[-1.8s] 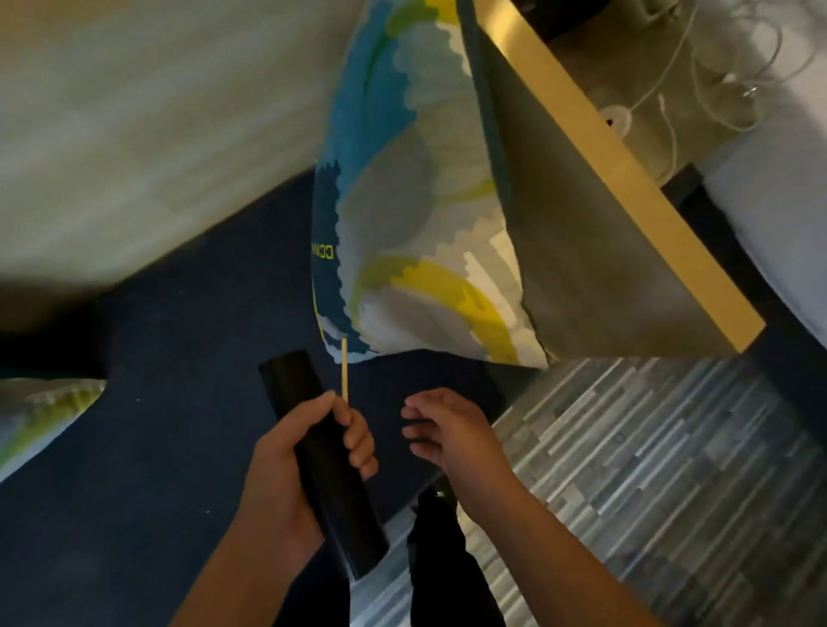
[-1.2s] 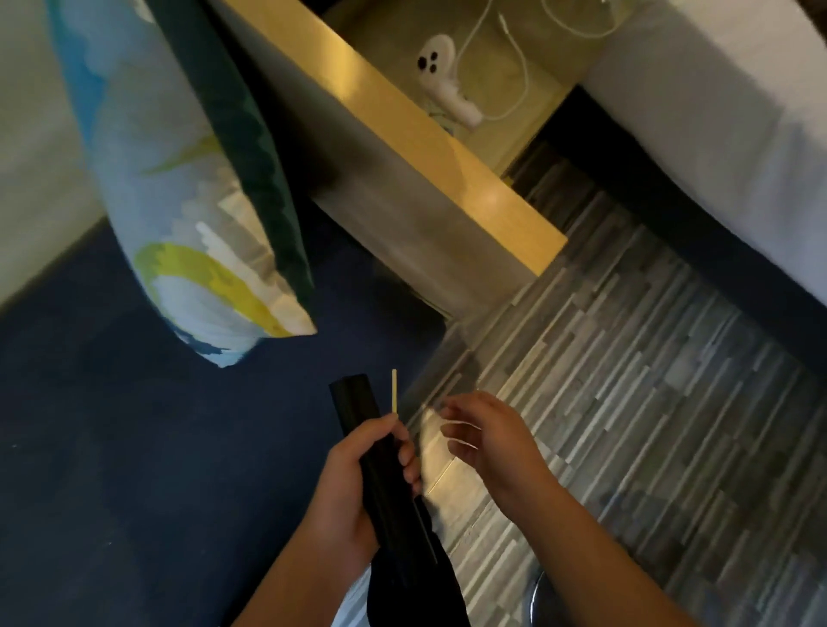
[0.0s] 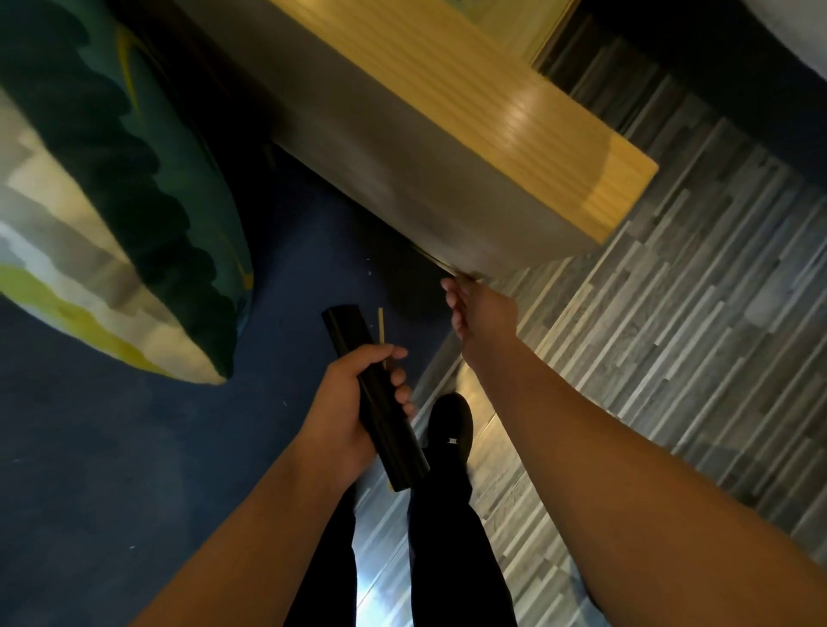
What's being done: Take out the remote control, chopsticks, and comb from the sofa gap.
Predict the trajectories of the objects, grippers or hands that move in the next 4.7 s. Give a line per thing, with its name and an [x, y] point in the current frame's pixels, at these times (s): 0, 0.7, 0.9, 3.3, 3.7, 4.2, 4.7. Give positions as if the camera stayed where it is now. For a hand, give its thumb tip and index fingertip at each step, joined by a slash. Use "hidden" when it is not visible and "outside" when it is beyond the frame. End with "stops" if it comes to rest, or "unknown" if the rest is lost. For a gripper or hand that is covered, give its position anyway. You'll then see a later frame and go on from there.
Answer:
black remote control: [376, 397] [382, 469] [325, 529] outside outside outside outside
wooden chopstick: [385, 381] [390, 449] [332, 494] outside outside outside outside
wooden chopstick: [435, 262] [426, 302] [360, 321] outside outside outside outside
white plastic comb: hidden hidden hidden hidden [57, 144] [34, 154] [35, 164]
left hand: [401, 352]/[409, 358] [419, 412]/[436, 396] [386, 452]/[380, 448] outside outside outside outside
right hand: [458, 282]/[446, 286] [512, 399]/[484, 400] [478, 490]/[442, 490] [95, 151]/[87, 144] [60, 163]/[62, 159] [35, 166]/[38, 176] [32, 166]/[24, 161]

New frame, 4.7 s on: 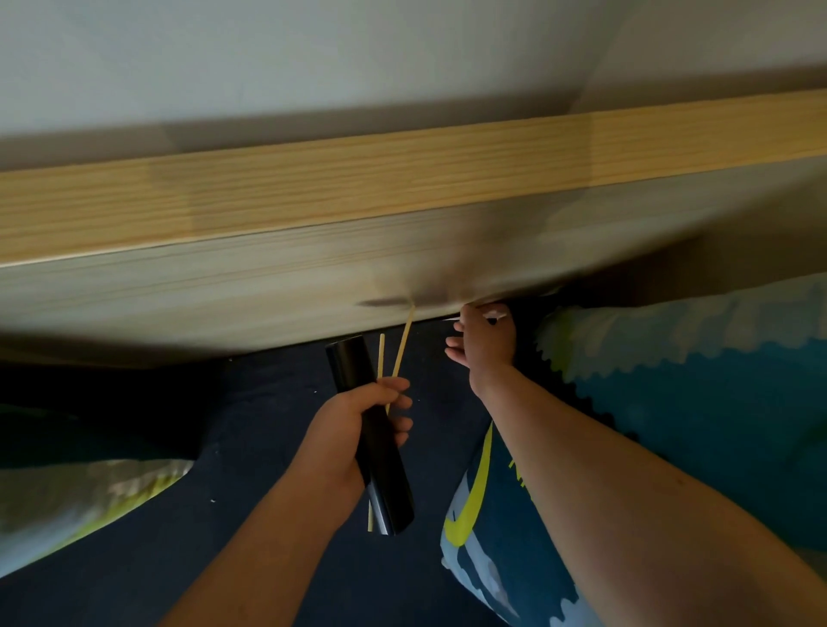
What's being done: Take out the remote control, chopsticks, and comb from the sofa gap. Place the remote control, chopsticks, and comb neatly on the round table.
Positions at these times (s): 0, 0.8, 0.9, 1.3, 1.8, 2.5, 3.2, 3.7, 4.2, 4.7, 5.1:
black remote control: [371, 434] [359, 441] [354, 451] outside hidden hidden hidden hidden hidden hidden hidden
wooden chopstick: [376, 432] [365, 440] [361, 450] outside hidden hidden hidden hidden hidden hidden hidden
wooden chopstick: [392, 393] [381, 401] [379, 408] outside hidden hidden hidden hidden hidden hidden hidden
white plastic comb: [473, 317] [478, 327] [481, 339] [539, 556] hidden hidden hidden hidden hidden hidden hidden
left hand: [397, 397]/[409, 388] [390, 395]/[401, 391] [388, 403]/[400, 397] outside unknown
right hand: [467, 313]/[470, 311] [485, 324]/[470, 326] [486, 333]/[480, 336] [579, 590]/[566, 564] unknown

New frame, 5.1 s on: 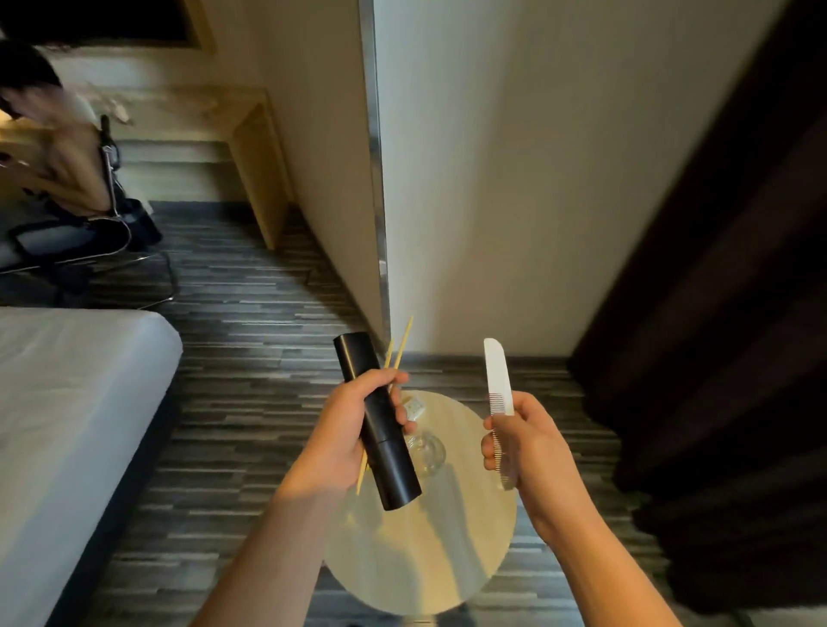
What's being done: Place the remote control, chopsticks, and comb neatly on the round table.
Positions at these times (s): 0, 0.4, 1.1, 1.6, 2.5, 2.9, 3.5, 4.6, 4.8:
black remote control: [379, 420] [359, 408] [391, 514] [396, 547] [391, 546] [389, 551] [388, 544] [410, 527] [411, 526]
wooden chopstick: [375, 418] [357, 404] [390, 512] [394, 544] [389, 543] [386, 549] [385, 543] [374, 548] [373, 546]
wooden chopstick: [392, 384] [373, 380] [401, 491] [405, 524] [398, 523] [396, 528] [392, 524] [377, 530] [378, 528]
white plastic comb: [500, 412] [459, 392] [444, 499] [441, 525] [453, 525] stops
left hand: [402, 374]/[409, 380] [382, 372]/[387, 380] [410, 488]/[414, 494] [414, 519]/[418, 525] [410, 519]/[412, 526] [408, 523]/[408, 536] [402, 513]/[407, 523] [377, 532]/[384, 514] [375, 537]/[388, 523]
right hand: [489, 422]/[482, 410] [450, 397]/[444, 389] [441, 508]/[439, 505] [442, 526]/[434, 528] [458, 524]/[457, 524] [459, 526]/[458, 527] [404, 525]/[409, 531] [398, 539]/[414, 542] [399, 539]/[417, 543]

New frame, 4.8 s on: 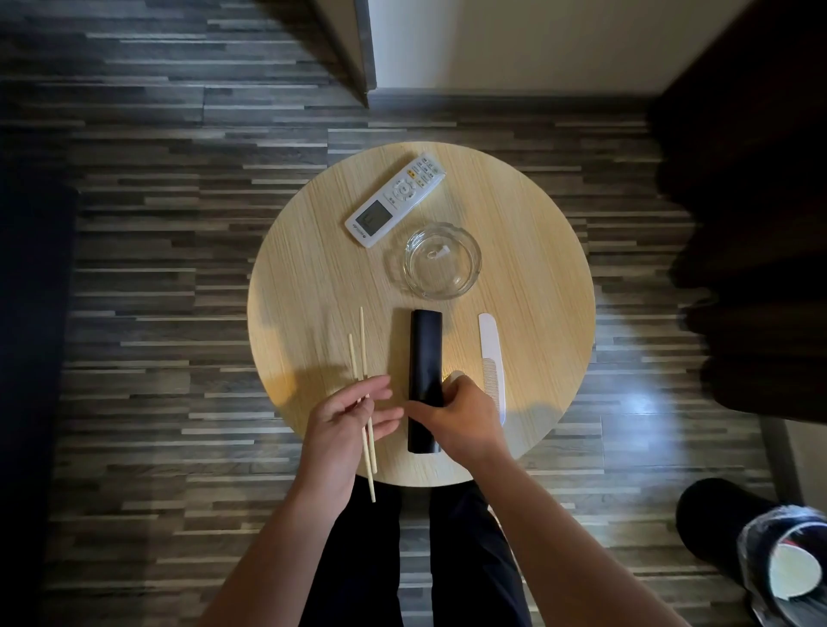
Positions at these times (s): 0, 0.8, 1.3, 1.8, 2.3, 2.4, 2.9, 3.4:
black remote control: [425, 380] [410, 378] stops
wooden chopstick: [362, 418] [343, 409] [352, 414] [375, 414] [373, 408] [375, 408] [347, 398] [342, 382]
wooden chopstick: [368, 389] [350, 381] [359, 386] [385, 389] [373, 404] [373, 406] [351, 397] [347, 382]
left hand: [364, 402]/[386, 381] [350, 396]/[365, 390] [359, 401]/[362, 401] [382, 391]/[382, 395] [382, 386]/[385, 393] [380, 387]/[384, 393] [357, 404]/[361, 414] [348, 390]/[349, 396]
right hand: [406, 403]/[435, 403] [392, 400]/[424, 389] [396, 379]/[426, 382] [386, 362]/[380, 378] [383, 376]/[373, 389] [381, 377]/[373, 390] [350, 372]/[350, 396] [343, 364]/[353, 378]

